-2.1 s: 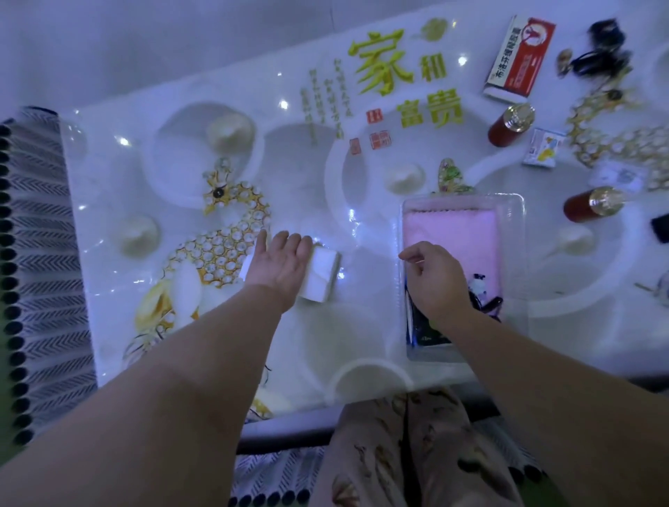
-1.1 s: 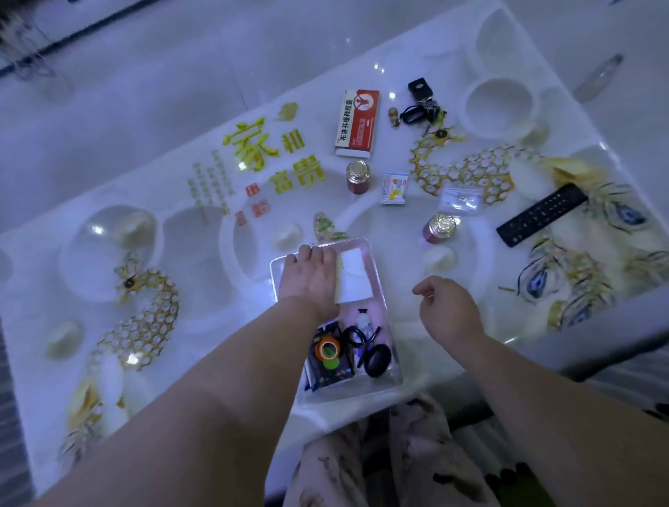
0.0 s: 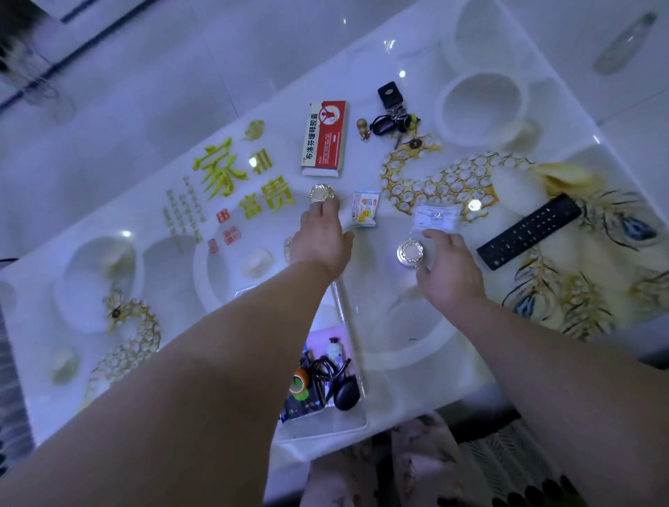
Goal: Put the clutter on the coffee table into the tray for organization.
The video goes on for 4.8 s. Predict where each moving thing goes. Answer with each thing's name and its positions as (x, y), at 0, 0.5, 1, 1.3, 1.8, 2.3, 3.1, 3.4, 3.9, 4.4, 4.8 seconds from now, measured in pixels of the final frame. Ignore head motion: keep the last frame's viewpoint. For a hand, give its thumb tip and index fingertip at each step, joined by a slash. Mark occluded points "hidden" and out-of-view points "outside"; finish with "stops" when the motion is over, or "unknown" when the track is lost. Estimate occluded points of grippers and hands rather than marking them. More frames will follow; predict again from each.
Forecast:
red bottle with gold cap: (322, 197) (324, 198) (326, 200) (326, 223) (291, 317) (303, 352) (314, 347) stops
red bottle with gold cap: (411, 253) (410, 254) (413, 252) (404, 264) (353, 311) (327, 343) (311, 351) (267, 364) (270, 360) (260, 356) (265, 358)
left hand: (347, 230)/(336, 204) (324, 207)/(327, 179) (310, 215)/(305, 201) (308, 225)/(302, 215) (267, 320)/(261, 309) (286, 356)/(281, 347) (240, 363)/(255, 340) (203, 374)/(219, 347) (212, 374)/(229, 355) (232, 373)/(231, 363) (243, 386)/(248, 381)
right hand: (424, 261)/(427, 230) (413, 262)/(409, 235) (411, 259)/(411, 234) (404, 272)/(406, 249) (345, 323)/(354, 296) (324, 358)/(326, 331) (308, 363)/(309, 332) (265, 375)/(269, 350) (283, 367)/(273, 349) (276, 359)/(264, 339) (281, 361)/(269, 342)

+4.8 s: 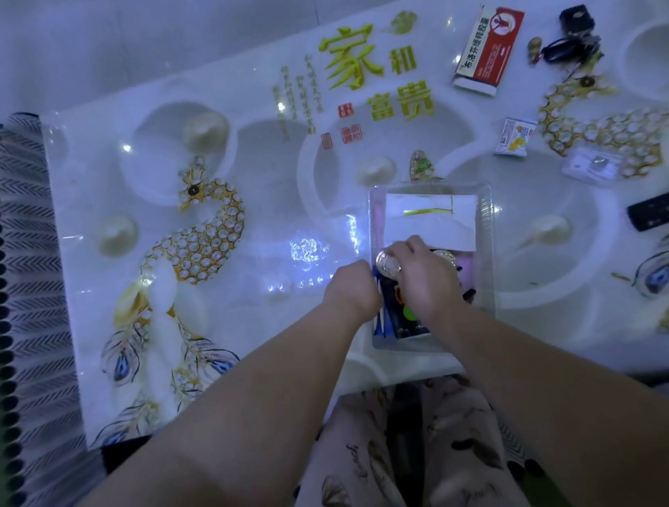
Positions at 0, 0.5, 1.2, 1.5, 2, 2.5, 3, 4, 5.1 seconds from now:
red and white medicine box: (489, 49) (489, 49) (489, 49) (489, 49) (492, 46) (483, 48) (500, 55) (417, 193) (422, 293)
bunch of keys with black fobs: (569, 43) (569, 43) (569, 43) (569, 43) (565, 45) (573, 59) (583, 77) (491, 300) (464, 331)
left hand: (367, 284)/(368, 283) (369, 271)/(361, 258) (519, 119)/(504, 120) (526, 77)/(506, 79) (505, 62)/(471, 48) (507, 69)/(465, 56) (505, 70)/(483, 69) (407, 222)/(383, 213) (393, 305)/(395, 294)
right hand: (406, 270)/(393, 249) (425, 264)/(423, 257) (606, 136)/(587, 135) (621, 61)/(613, 51) (581, 56)/(586, 33) (591, 68)/(590, 53) (608, 74)/(598, 62) (499, 304)/(485, 302) (513, 312)/(490, 309)

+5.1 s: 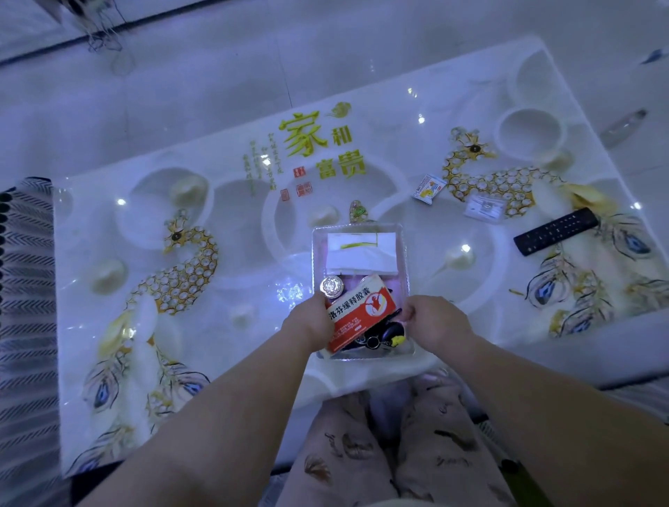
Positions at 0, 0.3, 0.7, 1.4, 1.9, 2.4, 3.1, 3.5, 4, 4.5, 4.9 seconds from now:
red and white medicine box: (359, 312) (365, 333) (371, 340) stops
small clear plastic case: (484, 208) (484, 208) (484, 208) (484, 208) (484, 208) (486, 209) (479, 217) (437, 221) (382, 281) (399, 286) hidden
black remote control: (556, 231) (556, 231) (556, 231) (556, 231) (551, 233) (537, 241) (529, 236) (485, 242) (437, 258) (436, 261) (409, 263)
left hand: (324, 317)/(329, 310) (335, 316)/(345, 304) (339, 294)/(348, 286) (483, 227)/(475, 228) (498, 211)/(489, 215) (483, 205)/(482, 182) (479, 227)/(465, 206) (448, 235)/(426, 209) (382, 292)/(369, 260) (408, 301)/(392, 275) (353, 274)/(348, 268)
right hand: (416, 319)/(402, 318) (423, 315)/(408, 317) (428, 311)/(413, 313) (560, 270)/(539, 267) (572, 239)/(558, 215) (565, 236)/(553, 214) (539, 233)/(547, 228) (493, 241)/(501, 231) (442, 258)/(448, 247) (437, 260)/(446, 248) (401, 256)/(417, 244)

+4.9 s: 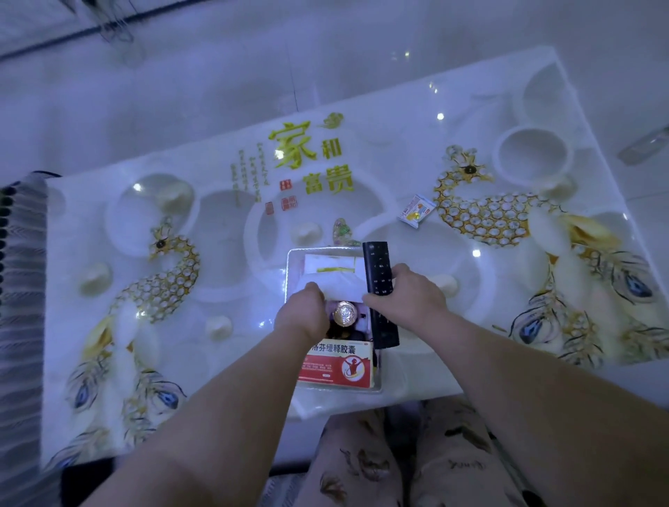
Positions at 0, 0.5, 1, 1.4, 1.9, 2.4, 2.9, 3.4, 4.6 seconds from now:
white tissue pack: (334, 277) (334, 277) (334, 277) (334, 277) (334, 277) (334, 277) (334, 277) (334, 277) (360, 274)
red bottle with gold cap: (301, 310) (301, 310) (301, 310) hidden hidden hidden hidden hidden (315, 307)
red and white medicine box: (334, 364) (334, 364) (334, 364) (334, 364) (334, 364) (334, 364) (334, 364) (334, 364) (352, 359)
small clear plastic case: hidden hidden hidden (369, 317) (369, 317) (369, 317) (369, 317) (369, 317) (387, 316)
black remote control: (380, 294) (314, 309) (312, 307) (311, 276) (311, 276) (311, 276) (311, 276) (311, 276) (331, 303)
small white and yellow snack packet: (417, 211) (417, 211) (417, 211) (417, 211) (417, 211) (417, 210) (388, 230) (344, 313) (366, 319)
clear plastic tray: (333, 318) (333, 318) (333, 318) (333, 318) (333, 318) (333, 318) (333, 318) (333, 318) (351, 314)
left hand: (318, 304)/(316, 296) (261, 315)/(266, 303) (257, 308)/(263, 294) (314, 274)/(322, 264) (408, 215)/(403, 210) (411, 215)/(399, 208) (384, 230)/(373, 240) (334, 315)/(329, 320) (293, 324)/(292, 329)
right hand: (367, 291)/(388, 276) (294, 312)/(322, 294) (293, 301)/(322, 290) (378, 259)/(379, 264) (455, 233)/(447, 234) (458, 242)/(452, 244) (429, 255)/(422, 259) (395, 305)/(385, 308) (403, 331)/(407, 328)

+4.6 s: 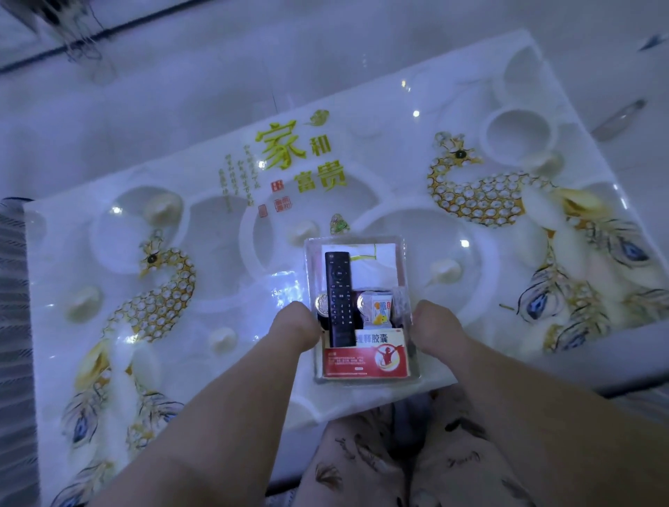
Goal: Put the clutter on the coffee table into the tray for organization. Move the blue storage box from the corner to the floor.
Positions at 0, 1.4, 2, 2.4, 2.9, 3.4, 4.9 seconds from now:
white tissue pack: (366, 267) (517, 69) (513, 69) (513, 69) (513, 69) (513, 69) hidden
red bottle with gold cap: (363, 302) (548, 79) (567, 69) hidden hidden hidden hidden
red bottle with gold cap: (323, 305) (492, 100) (487, 105) (487, 105) (487, 105) (487, 105) hidden
red and white medicine box: (366, 354) (537, 128) (544, 123) (544, 123) (544, 123) (544, 123) hidden
small clear plastic case: (398, 305) (579, 71) (590, 63) hidden hidden hidden hidden
black remote control: (340, 299) (511, 85) (511, 85) (511, 85) (511, 85) (511, 85) hidden
small white and yellow snack packet: (377, 310) (548, 86) (544, 88) (544, 88) (544, 88) (544, 88) hidden
clear plastic tray: (361, 308) (510, 101) (519, 95) (517, 92) (517, 92) (517, 92) hidden
left hand: (304, 324)/(305, 328) (497, 113)/(496, 111) (527, 99)/(523, 101) (617, 122)/(623, 132) outside outside unknown
right hand: (417, 319)/(419, 316) (591, 104)/(580, 100) (602, 121)/(594, 109) outside/(655, 150) outside outside outside

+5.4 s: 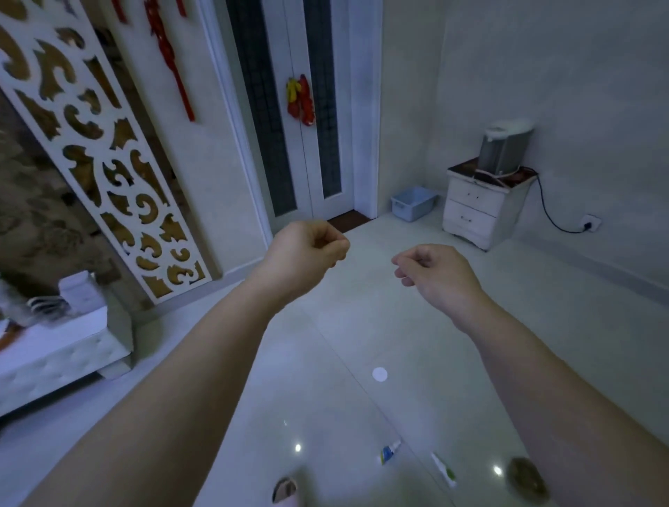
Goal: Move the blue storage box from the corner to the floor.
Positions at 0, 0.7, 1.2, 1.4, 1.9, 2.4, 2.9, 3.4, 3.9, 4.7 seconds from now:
left hand: (345, 237)/(349, 245) (294, 163)/(299, 168) (320, 144)/(321, 148) (332, 140)/(332, 144) (355, 132)/(355, 134) (383, 131)/(383, 133) (393, 145)/(392, 148) (398, 175)/(398, 174) (394, 197)/(395, 196) unknown
right hand: (403, 254)/(390, 259) (330, 167)/(324, 177) (352, 152)/(349, 155) (359, 146)/(356, 148) (378, 136)/(376, 138) (407, 136)/(405, 138) (414, 149)/(413, 151) (416, 178)/(415, 180) (413, 202)/(417, 205) (416, 185)/(417, 189)

